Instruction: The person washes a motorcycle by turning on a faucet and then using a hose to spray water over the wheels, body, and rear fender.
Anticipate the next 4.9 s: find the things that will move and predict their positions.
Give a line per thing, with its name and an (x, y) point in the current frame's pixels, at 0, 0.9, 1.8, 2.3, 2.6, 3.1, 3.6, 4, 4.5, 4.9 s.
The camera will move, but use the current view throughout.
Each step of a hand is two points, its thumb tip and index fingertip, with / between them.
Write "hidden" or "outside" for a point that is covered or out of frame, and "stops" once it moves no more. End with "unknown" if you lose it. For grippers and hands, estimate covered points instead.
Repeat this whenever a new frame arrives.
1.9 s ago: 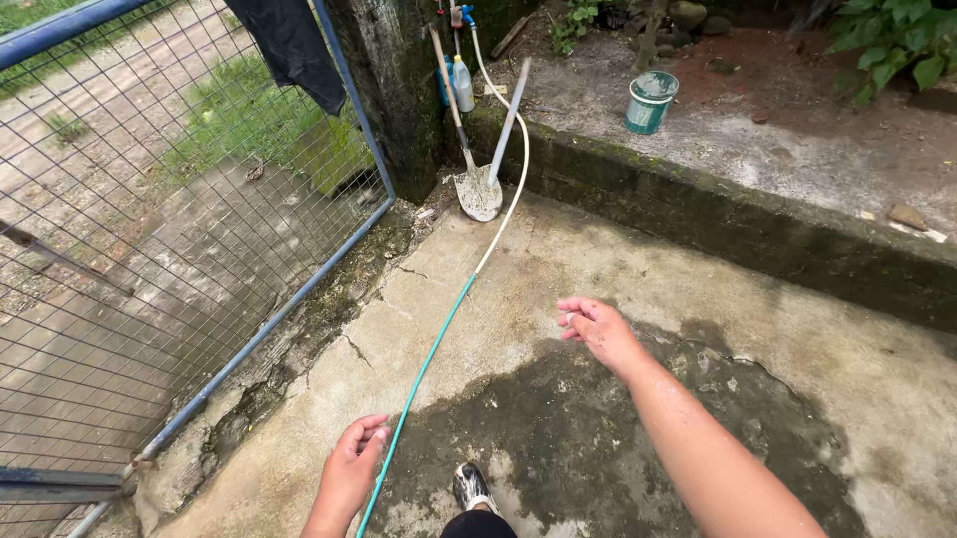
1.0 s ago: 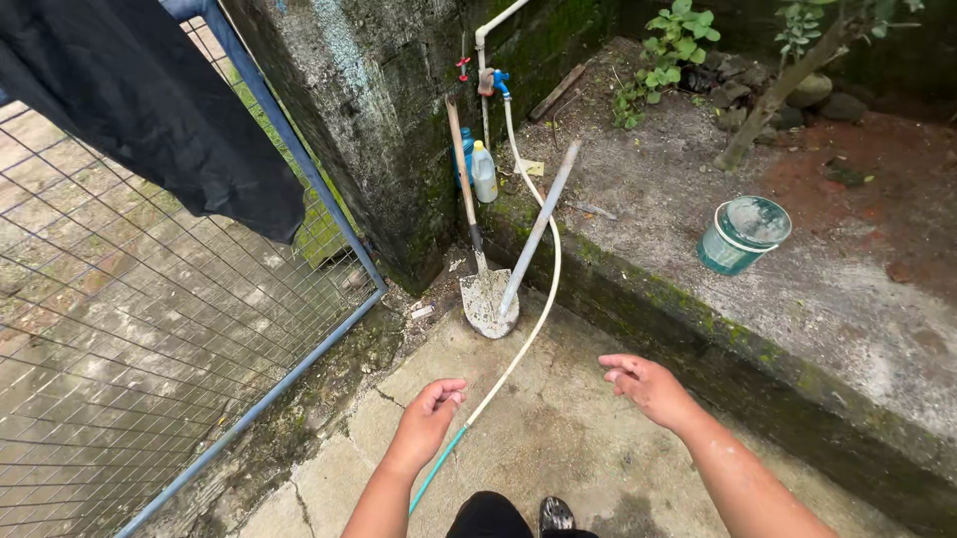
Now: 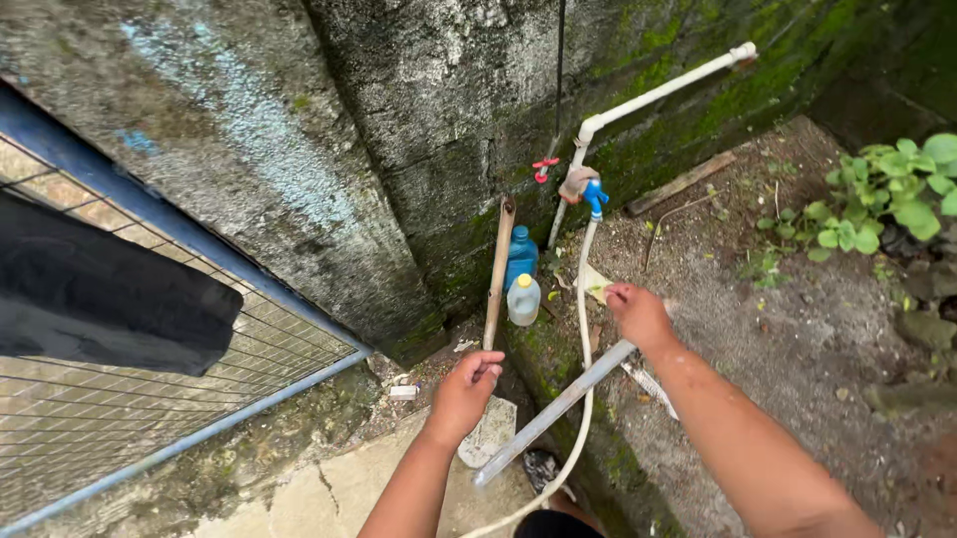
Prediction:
left hand: (496, 370)/(501, 356) (407, 466)/(402, 453) outside outside unknown
right hand: (608, 296)/(608, 291) (452, 351)/(435, 331) (202, 534)/outside outside unknown

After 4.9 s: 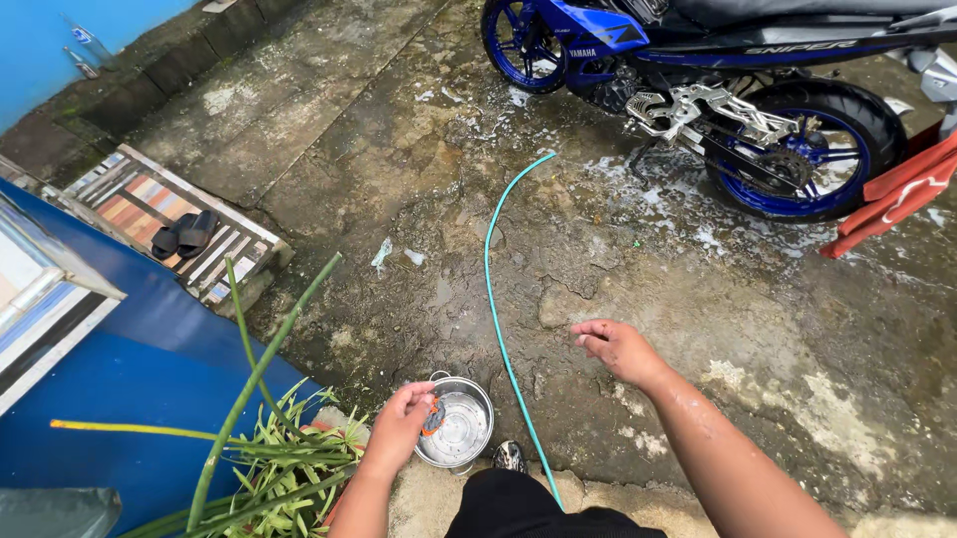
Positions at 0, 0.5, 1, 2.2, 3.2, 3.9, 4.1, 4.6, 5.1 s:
teal and white garden hose: (496, 321) (496, 321) (496, 321) (513, 206) (501, 144) (524, 166) (524, 157) (509, 160) (545, 150)
left hand: (431, 403)/(434, 391) (495, 203)/(498, 197) (453, 158)/(453, 158) (478, 145)/(480, 146) (493, 101)/(495, 110) (513, 113)/(510, 126) (514, 122)/(510, 134) (528, 117)/(527, 126) (554, 105)/(554, 109)
right hand: (583, 343)/(573, 333) (634, 223)/(625, 222) (534, 145)/(529, 149) (503, 188)/(512, 191) (518, 163)/(517, 165) (536, 103)/(531, 105) (539, 116)/(534, 123) (526, 117)/(515, 127) (524, 100)/(527, 119)

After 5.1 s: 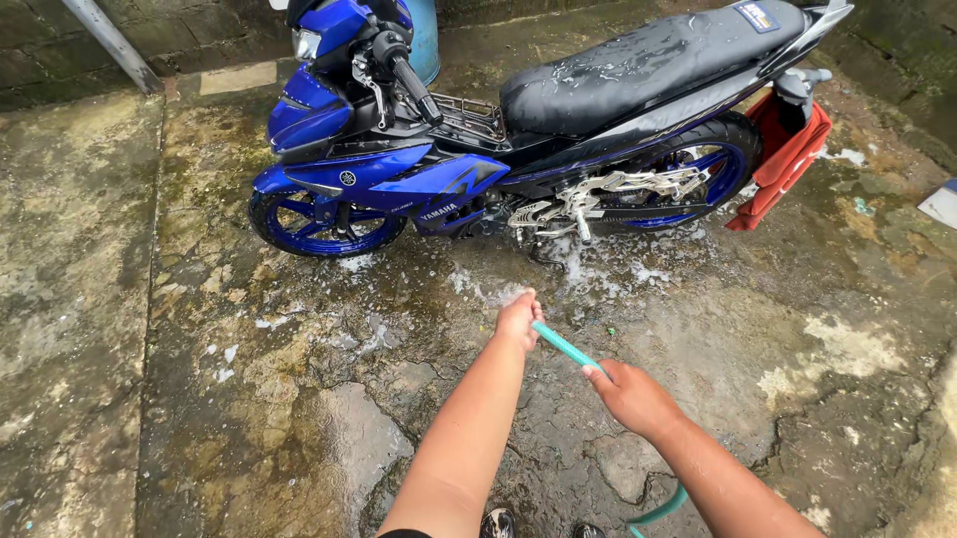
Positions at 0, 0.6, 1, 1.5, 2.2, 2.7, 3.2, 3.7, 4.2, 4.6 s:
teal and white garden hose: (598, 371) (697, 384) (749, 427) (810, 442) (809, 424) (852, 397) (892, 414) (900, 416) (878, 365) (837, 338)
left hand: (528, 287)/(532, 291) (672, 382)/(672, 388) (763, 360)/(756, 365) (807, 387)/(775, 373) (612, 320)/(615, 320) (645, 320)/(644, 320) (705, 343)/(700, 342) (728, 349)/(719, 348) (720, 330)/(714, 329) (654, 274)/(654, 275)
right hand: (586, 370)/(600, 384) (645, 308)/(646, 330) (665, 236)/(666, 238) (764, 266)/(766, 278) (827, 277)/(824, 292) (870, 276)/(862, 288) (949, 292)/(936, 304) (932, 294)/(917, 309) (880, 258)/(864, 269) (789, 215)/(787, 230)

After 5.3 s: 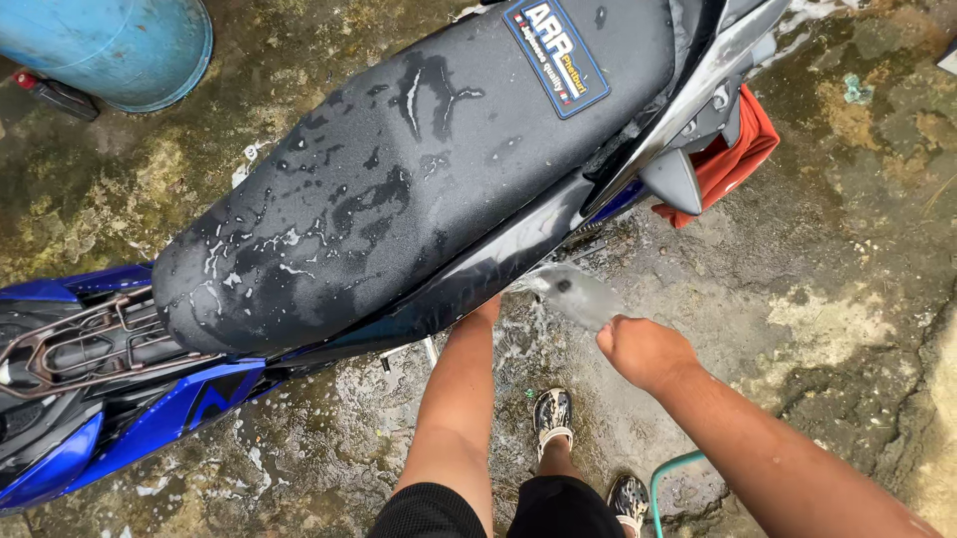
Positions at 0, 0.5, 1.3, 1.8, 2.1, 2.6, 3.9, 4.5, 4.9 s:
teal and white garden hose: (668, 466) (658, 450) (881, 338) (920, 309) outside outside outside outside outside
left hand: (497, 263)/(488, 244) (499, 287)/(494, 278) (644, 291)/(646, 281) (620, 352)/(612, 345) (654, 320)/(645, 311) (740, 333)/(721, 324) (797, 243)/(768, 239) (781, 316)/(757, 307) (797, 316)/(771, 307)
right hand: (604, 329)/(618, 341) (594, 326)/(609, 341) (790, 226)/(803, 231) (829, 162)/(831, 170) (826, 155)/(825, 159) (843, 125)/(835, 131) (790, 182)/(785, 205) (829, 157)/(819, 185) (817, 165)/(802, 189)

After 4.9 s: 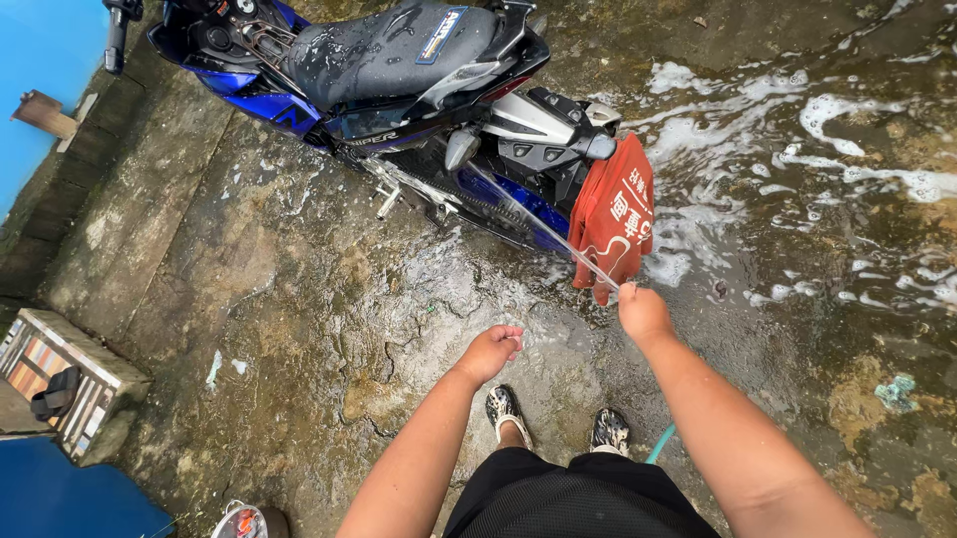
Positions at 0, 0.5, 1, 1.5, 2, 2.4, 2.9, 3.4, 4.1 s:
teal and white garden hose: (661, 444) (651, 439) (642, 464) (643, 512) (675, 529) (717, 527) (747, 524) (748, 509) (746, 500)
left hand: (515, 342)/(520, 334) (510, 350)/(516, 341) (506, 355)/(515, 346) (511, 358)/(520, 352) (512, 369)/(521, 361) (521, 379)/(528, 367) (528, 391)/(536, 379) stops
right hand: (630, 282)/(625, 303) (633, 299)/(630, 319) (643, 336)/(639, 354) (651, 357)/(649, 377) (689, 393)/(684, 412) (721, 386)/(719, 402) (742, 370)/(737, 385) (743, 360)/(737, 376) (741, 349)/(736, 364)

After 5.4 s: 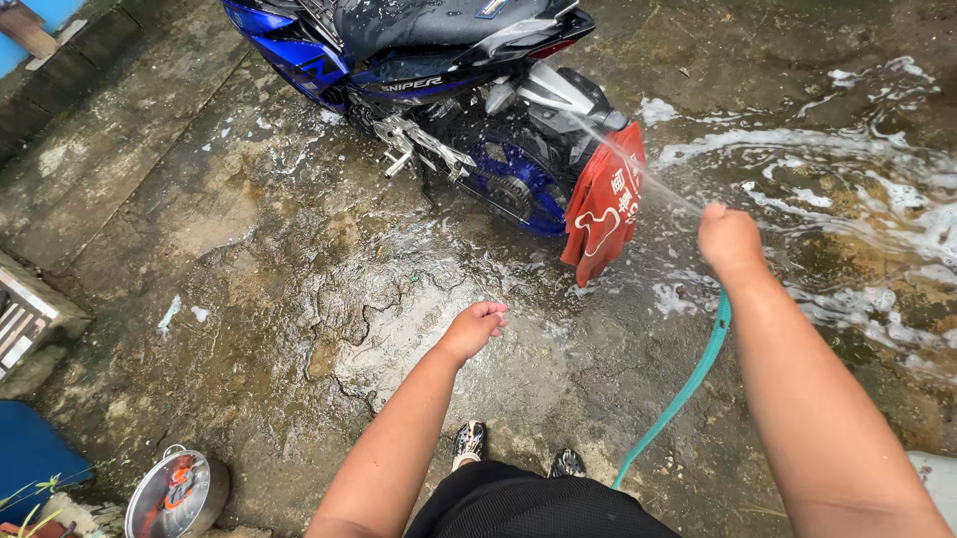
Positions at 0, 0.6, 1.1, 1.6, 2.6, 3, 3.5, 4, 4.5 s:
teal and white garden hose: (688, 389) (687, 394) (682, 393) (672, 446) (630, 366) (621, 430) (557, 341) (544, 350) (490, 328)
left hand: (499, 317)/(505, 310) (498, 319)/(504, 310) (498, 317)/(504, 309) (498, 322)/(504, 314) (511, 316)/(518, 310) (455, 282)/(464, 278) (432, 256)/(441, 256) (453, 210)/(461, 209) (480, 168)/(495, 140)
right hand: (714, 207)/(717, 223) (704, 219)/(700, 240) (693, 213)/(691, 233) (657, 256)/(658, 275) (654, 263)/(638, 277) (606, 266)/(623, 286) (589, 242)/(598, 266) (582, 242)/(590, 263) (564, 234)/(565, 258)

